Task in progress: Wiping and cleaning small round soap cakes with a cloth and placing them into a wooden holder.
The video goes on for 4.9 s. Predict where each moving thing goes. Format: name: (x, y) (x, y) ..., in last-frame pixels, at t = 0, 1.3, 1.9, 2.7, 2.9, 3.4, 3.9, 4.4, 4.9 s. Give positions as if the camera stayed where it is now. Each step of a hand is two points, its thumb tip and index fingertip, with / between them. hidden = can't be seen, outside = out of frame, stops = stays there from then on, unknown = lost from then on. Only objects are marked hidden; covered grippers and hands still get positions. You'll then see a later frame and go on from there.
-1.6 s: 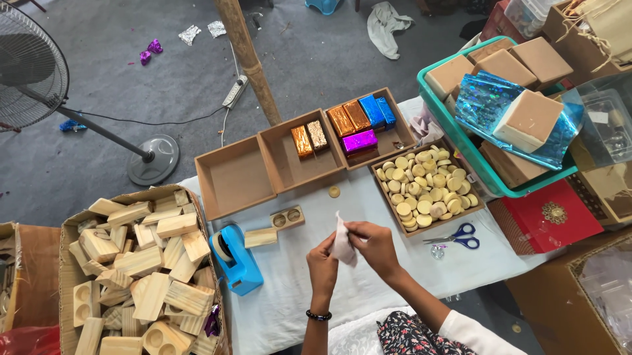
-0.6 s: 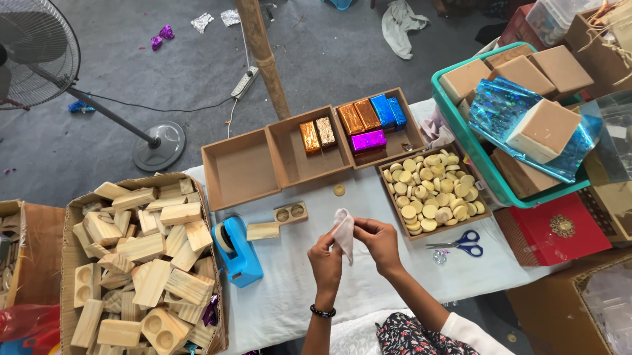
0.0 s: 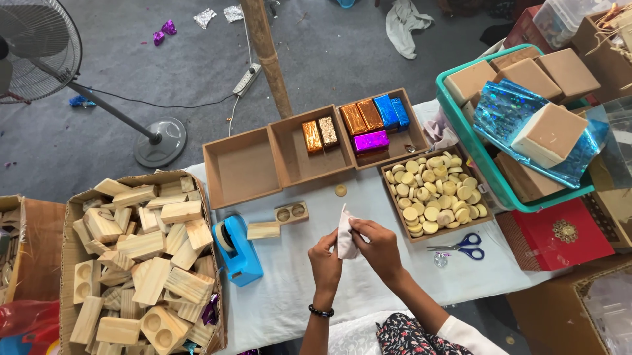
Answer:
small pale pink cloth: (346, 236) (349, 238) (352, 239) (362, 245) (361, 242) (361, 242) (366, 253) (363, 260) (354, 254)
round pale yellow soap cake: hidden hidden (343, 228) (352, 227) (353, 228) (354, 231) (349, 238) (352, 244) (356, 246)
left hand: (344, 237)/(340, 225) (341, 238)/(341, 226) (343, 233)/(340, 223) (352, 237)/(348, 223) (353, 238)/(348, 225) (356, 244)/(352, 234) (354, 250)/(344, 236) (354, 258)/(346, 241) (351, 257)/(353, 245)
right hand: (352, 232)/(351, 219) (355, 229)/(354, 219) (354, 230)/(352, 216) (358, 229)/(353, 220) (359, 233)/(358, 217) (362, 235)/(361, 220) (362, 247)/(355, 226) (360, 253)/(355, 232) (363, 260)/(359, 232)

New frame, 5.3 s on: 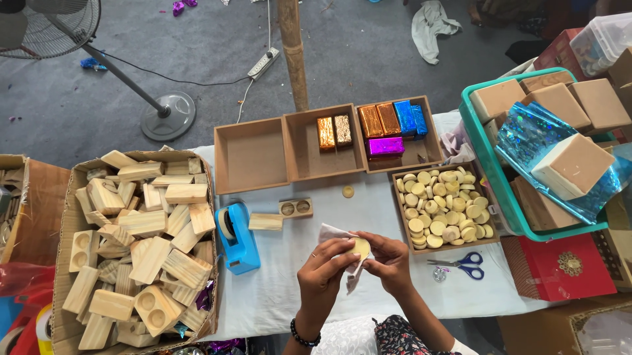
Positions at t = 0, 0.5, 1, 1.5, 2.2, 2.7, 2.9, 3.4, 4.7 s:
small pale pink cloth: (352, 262) (351, 265) (353, 265) (356, 267) (362, 266) (364, 267) (366, 268) (366, 266) (366, 274)
round pale yellow soap cake: (360, 248) (357, 247) (359, 248) (363, 249) (369, 248) (369, 246) (369, 246) (375, 240) (371, 247)
left hand: (351, 260)/(355, 253) (347, 260)/(353, 253) (355, 262)/(353, 253) (347, 257)/(336, 229) (348, 254)/(343, 246) (356, 260)/(351, 251) (357, 261)/(351, 250) (348, 266)/(358, 244) (362, 264)/(353, 248)
right hand: (362, 263)/(360, 232) (360, 263)/(357, 233) (364, 261)/(358, 232) (373, 260)/(362, 233) (382, 260)/(368, 231) (381, 258)/(368, 229) (383, 258)/(368, 230) (386, 253)/(377, 222) (381, 261)/(373, 228)

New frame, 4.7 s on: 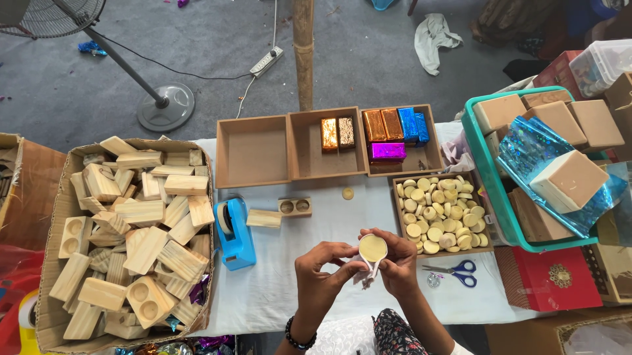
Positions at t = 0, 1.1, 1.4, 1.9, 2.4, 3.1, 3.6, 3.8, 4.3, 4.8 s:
small pale pink cloth: (366, 274) (364, 274) (364, 274) (358, 268) (367, 281) (368, 275) (364, 276) (365, 272) (385, 266) (405, 265)
round pale yellow soap cake: (372, 248) (368, 248) (369, 249) (368, 253) (369, 256) (374, 252) (366, 253) (365, 252) (379, 244) (393, 245)
left hand: (364, 263)/(356, 247) (361, 268)/(363, 261) (368, 268)/(355, 254) (368, 270)/(353, 242) (369, 273)/(356, 265) (366, 269)/(358, 264) (362, 268)/(347, 240) (365, 271)/(350, 230) (383, 261)/(373, 224) (403, 264)/(393, 227)
right hand: (381, 263)/(374, 230) (378, 263)/(371, 231) (378, 264)/(371, 232) (375, 274)/(372, 233) (376, 276)/(369, 237) (381, 270)/(371, 234) (368, 274)/(362, 238) (372, 270)/(360, 238) (390, 254)/(390, 222) (404, 256)/(392, 230)

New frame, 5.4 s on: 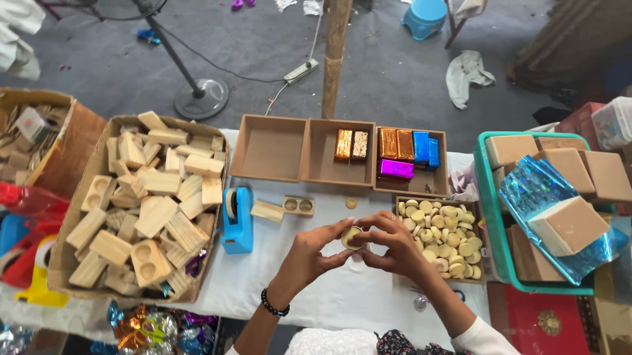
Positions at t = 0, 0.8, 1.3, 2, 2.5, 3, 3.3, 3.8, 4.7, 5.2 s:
small pale pink cloth: (355, 254) (319, 236) (317, 231) (314, 233) (321, 237) (318, 229) (318, 231) (313, 240) (330, 216) (333, 226)
round pale yellow soap cake: (353, 238) (324, 227) (325, 226) hidden hidden hidden hidden (300, 235) (330, 230) hidden
left hand: (350, 254)/(351, 216) (324, 240)/(331, 207) (323, 237)/(328, 206) (315, 218)/(324, 197) (303, 250)/(307, 238) (304, 248)/(306, 235) (303, 249)/(306, 235) (302, 241)/(300, 229) (330, 228)/(338, 224) (332, 232)/(341, 232)
right hand: (362, 252)/(355, 238) (348, 240)/(330, 232) (360, 236)/(358, 233) (360, 238)/(346, 225) (340, 266)/(330, 257) (312, 245)/(313, 244) (307, 250)/(306, 243) (312, 242)/(308, 244) (345, 229)/(337, 223) (338, 228)/(336, 223)

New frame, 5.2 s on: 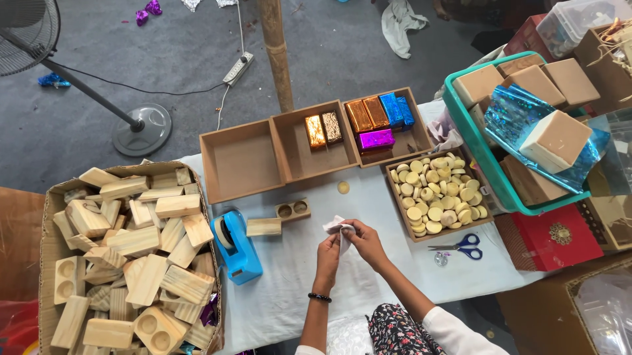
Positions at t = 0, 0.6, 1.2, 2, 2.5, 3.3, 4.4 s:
small pale pink cloth: (338, 229) (343, 228) (342, 235) (363, 239) (356, 259) (346, 251) (345, 250)
left hand: (339, 235)/(347, 232) (335, 235)/(338, 232) (339, 241)/(341, 234) (354, 243)/(357, 236) (349, 266)/(349, 257) (351, 266)/(341, 254) (342, 255)/(342, 251)
right hand: (344, 230)/(340, 225) (344, 237)/(344, 225) (352, 246)/(343, 229) (369, 249)/(366, 235) (363, 264)/(357, 250) (355, 254)/(351, 247) (349, 252)/(347, 244)

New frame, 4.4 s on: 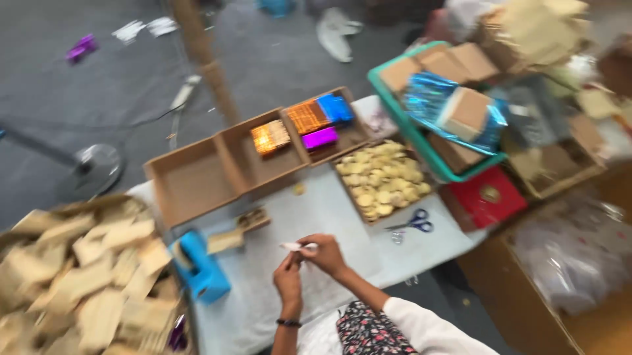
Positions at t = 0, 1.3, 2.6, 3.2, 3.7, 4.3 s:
small pale pink cloth: (299, 248) (321, 231) (318, 251) (304, 258) (304, 257) (317, 244)
round pale yellow soap cake: hidden (317, 237) (314, 247) (292, 256) (292, 254) (305, 244)
clear plastic tray: (538, 115) (538, 115) (538, 115) (530, 116) (577, 120) (521, 114)
left hand: (298, 255)/(299, 251) (318, 240)/(313, 235) (319, 246)/(312, 239) (297, 255)/(298, 251) (294, 253)/(294, 251) (308, 244)/(308, 241)
right hand: (301, 249)/(299, 242) (323, 237)/(319, 230) (322, 243)/(317, 236) (524, 146)/(533, 147) (572, 159)/(576, 157) (512, 141)/(518, 139)

